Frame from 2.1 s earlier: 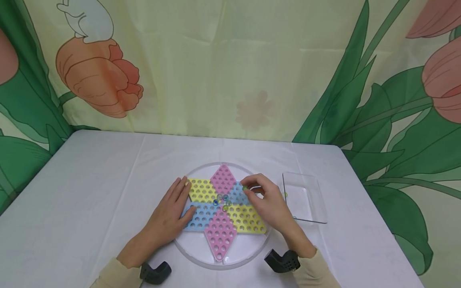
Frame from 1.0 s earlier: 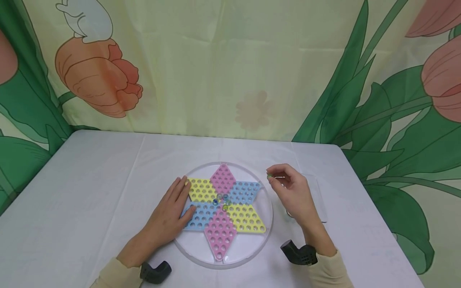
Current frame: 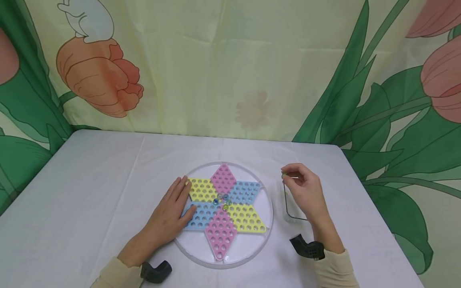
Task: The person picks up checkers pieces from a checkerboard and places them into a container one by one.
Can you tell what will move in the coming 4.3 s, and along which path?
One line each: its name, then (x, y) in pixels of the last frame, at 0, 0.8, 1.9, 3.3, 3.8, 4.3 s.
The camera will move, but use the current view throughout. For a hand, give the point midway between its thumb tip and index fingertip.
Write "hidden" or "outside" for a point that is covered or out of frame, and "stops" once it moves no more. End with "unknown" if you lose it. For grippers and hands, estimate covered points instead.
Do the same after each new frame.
right hand: (287, 173) (290, 177) (290, 189) (290, 179) (279, 178) (270, 181)

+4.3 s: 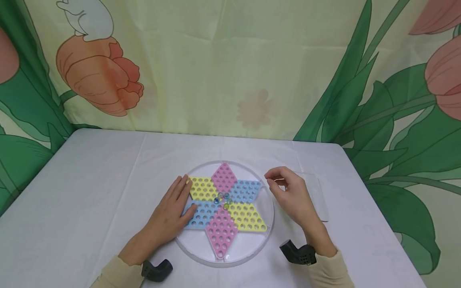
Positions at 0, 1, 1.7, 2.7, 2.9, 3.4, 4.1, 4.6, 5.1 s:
clear glass marble: (229, 201) (229, 201) hidden (229, 200) (230, 200) (229, 199) (231, 197) (234, 194) (239, 189)
right hand: (270, 180) (244, 193) (231, 201) (230, 203) (229, 202) (230, 202) (232, 201) (236, 197) (241, 191)

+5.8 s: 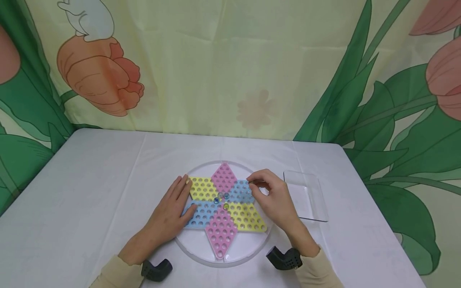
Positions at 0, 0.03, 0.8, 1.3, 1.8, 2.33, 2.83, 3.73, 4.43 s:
clear glass marble: (250, 182) (250, 182) (263, 177) (272, 174) (285, 171) (293, 174) (291, 181) (288, 189) hidden
right hand: (252, 185) (252, 185) (265, 178) (275, 174) (288, 170) (297, 174) (295, 180) (290, 190) (289, 192)

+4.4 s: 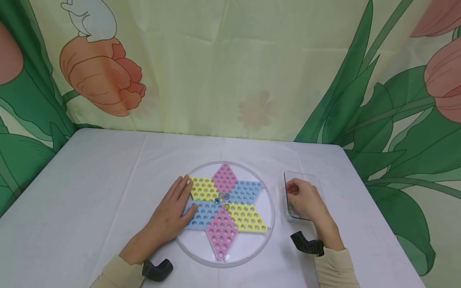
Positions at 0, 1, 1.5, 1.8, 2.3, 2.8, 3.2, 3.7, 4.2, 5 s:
right hand: (289, 192) (284, 177) (273, 179) (264, 182) (247, 191) (230, 204) (226, 208) stops

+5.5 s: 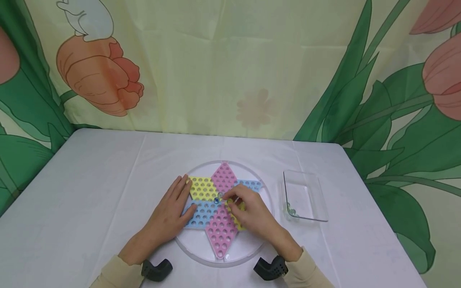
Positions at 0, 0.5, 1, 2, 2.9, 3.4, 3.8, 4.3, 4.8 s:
yellow glass marble: (230, 201) (235, 196) (242, 191) (257, 182) (274, 176) (286, 173) (292, 175) (293, 178) (292, 182)
right hand: (229, 203) (235, 198) (243, 192) (259, 183) (278, 175) (290, 171) (295, 171) (297, 175) (296, 180)

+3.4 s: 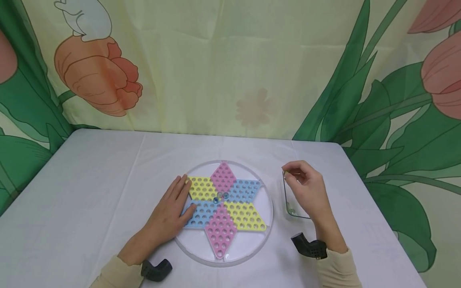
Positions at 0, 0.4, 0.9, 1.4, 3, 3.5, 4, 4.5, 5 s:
yellow glass marble: (285, 173) (292, 174) (292, 177) (291, 181) hidden hidden hidden hidden hidden
right hand: (289, 170) (295, 171) (296, 174) (295, 179) (289, 190) (294, 177) (291, 172) (280, 173) (258, 181)

